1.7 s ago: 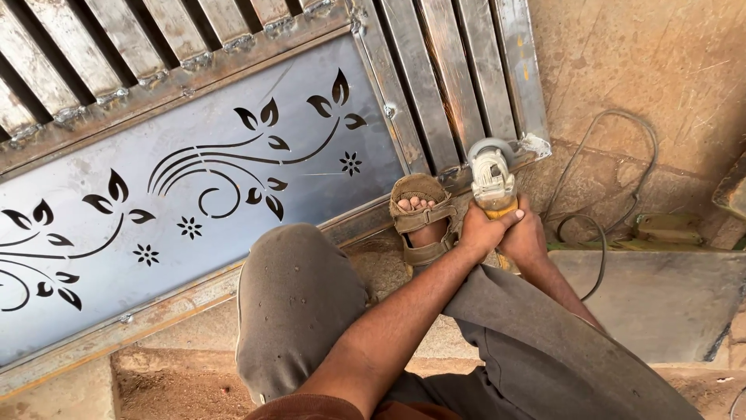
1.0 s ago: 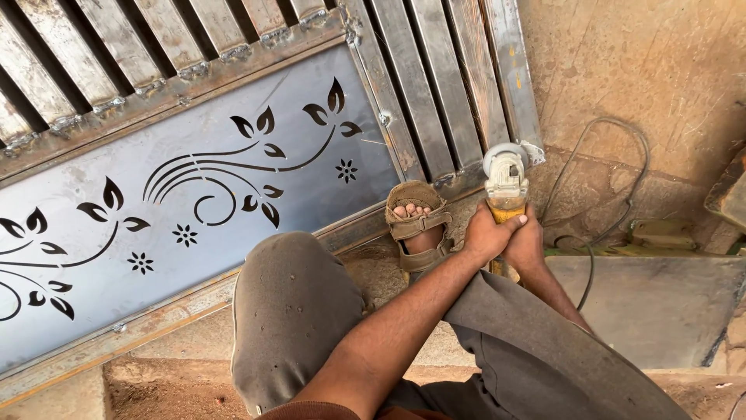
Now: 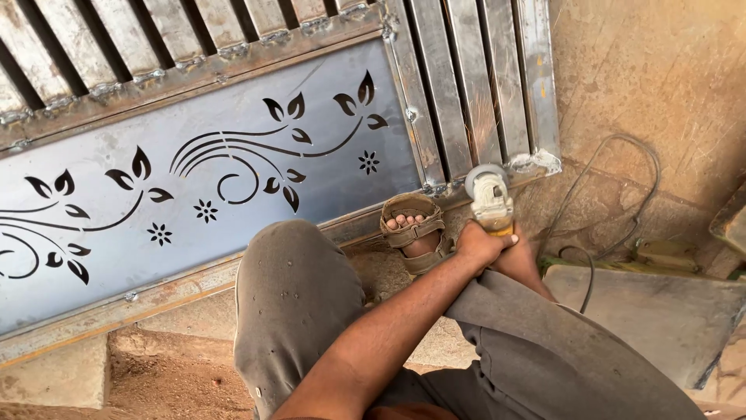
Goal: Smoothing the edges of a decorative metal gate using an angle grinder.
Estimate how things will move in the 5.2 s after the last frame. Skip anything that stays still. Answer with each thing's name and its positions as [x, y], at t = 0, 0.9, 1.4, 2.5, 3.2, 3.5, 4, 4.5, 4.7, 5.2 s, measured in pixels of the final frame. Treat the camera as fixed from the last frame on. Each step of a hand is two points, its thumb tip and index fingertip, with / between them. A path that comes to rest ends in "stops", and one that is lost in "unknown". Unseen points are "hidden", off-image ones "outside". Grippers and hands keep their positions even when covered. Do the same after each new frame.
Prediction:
yellow angle grinder: [494, 217] [481, 212] [487, 207] [483, 204] [499, 212] [496, 207] [498, 208] [498, 209] [494, 207] [528, 213]
left hand: [515, 240]/[492, 232] [502, 228]/[469, 214] [506, 224]/[480, 212] [507, 216]/[477, 207] [519, 230]/[485, 216] [517, 222]/[489, 211] [520, 224]/[486, 210] [517, 225]/[486, 213] [517, 229]/[482, 217] [539, 245]/[504, 221]

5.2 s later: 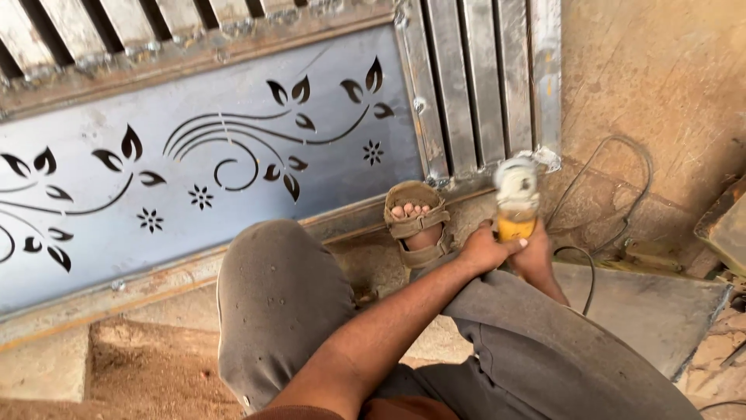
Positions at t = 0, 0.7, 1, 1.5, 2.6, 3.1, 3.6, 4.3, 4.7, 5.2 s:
yellow angle grinder: [516, 215] [529, 204] [547, 197] [543, 238] [544, 224] [470, 217] [474, 218] [473, 216] [470, 215] [466, 214]
left hand: [525, 247]/[492, 221] [503, 166]/[477, 139] [400, 107]/[361, 73] [365, 191]/[347, 151] [494, 215]/[455, 203] [498, 234]/[458, 226] [498, 236]/[457, 226] [495, 229]/[455, 223] stops
right hand: [496, 234]/[520, 213] [505, 226]/[531, 203] [523, 220]/[555, 200] [524, 248]/[550, 230] [526, 249]/[550, 224] [465, 242]/[473, 239] [462, 248]/[473, 235] [464, 243]/[478, 233] [466, 243]/[473, 235] [461, 242]/[476, 229]

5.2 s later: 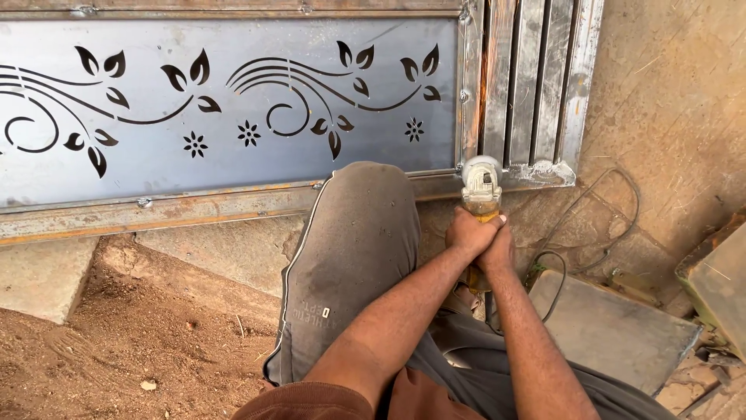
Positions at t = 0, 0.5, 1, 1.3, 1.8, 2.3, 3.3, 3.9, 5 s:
left hand: [503, 220]/[467, 215] [504, 220]/[466, 213] [508, 223]/[471, 214] [507, 221]/[470, 214] [506, 219]/[472, 211] [501, 219]/[465, 213] [503, 225]/[470, 216] [494, 212]/[463, 205] [492, 208]/[458, 202]
right hand: [473, 230]/[487, 222] [509, 216]/[482, 217] [482, 223]/[492, 217] [509, 216]/[484, 216] [500, 214]/[491, 215] [512, 212]/[483, 214] [514, 228]/[485, 225] [499, 208]/[477, 205] [469, 212]/[481, 199]

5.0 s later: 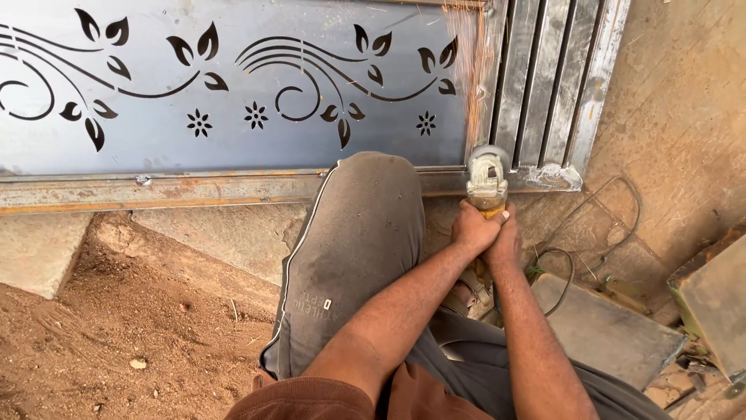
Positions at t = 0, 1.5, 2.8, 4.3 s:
yellow angle grinder: [487, 199] [488, 196] [519, 208] [525, 203]
left hand: [504, 214]/[469, 205] [503, 211]/[466, 203] [519, 228]/[491, 207] [540, 237]/[500, 201]
right hand: [481, 217]/[494, 204] [508, 205]/[486, 209] [537, 213]/[514, 204] [509, 209]/[526, 207]

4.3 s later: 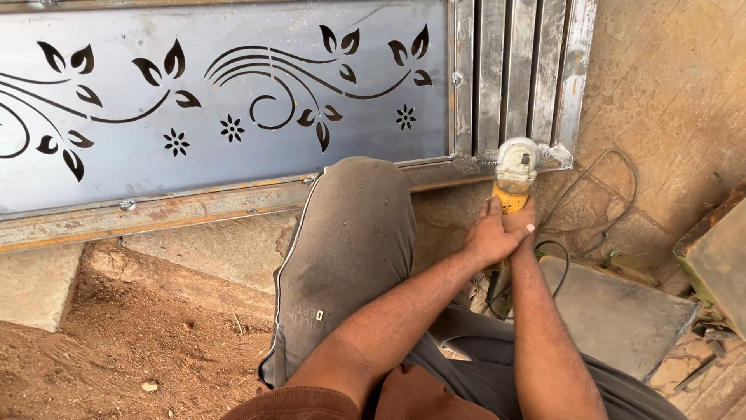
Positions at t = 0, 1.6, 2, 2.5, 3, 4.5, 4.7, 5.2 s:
yellow angle grinder: [512, 195] hidden [659, 11] [664, 24] outside outside outside outside
left hand: [528, 228]/[486, 195] [299, 175]/[265, 150] [285, 187]/[252, 162] [256, 194]/[241, 159] [254, 174]/[193, 158] [356, 163]/[265, 161] stops

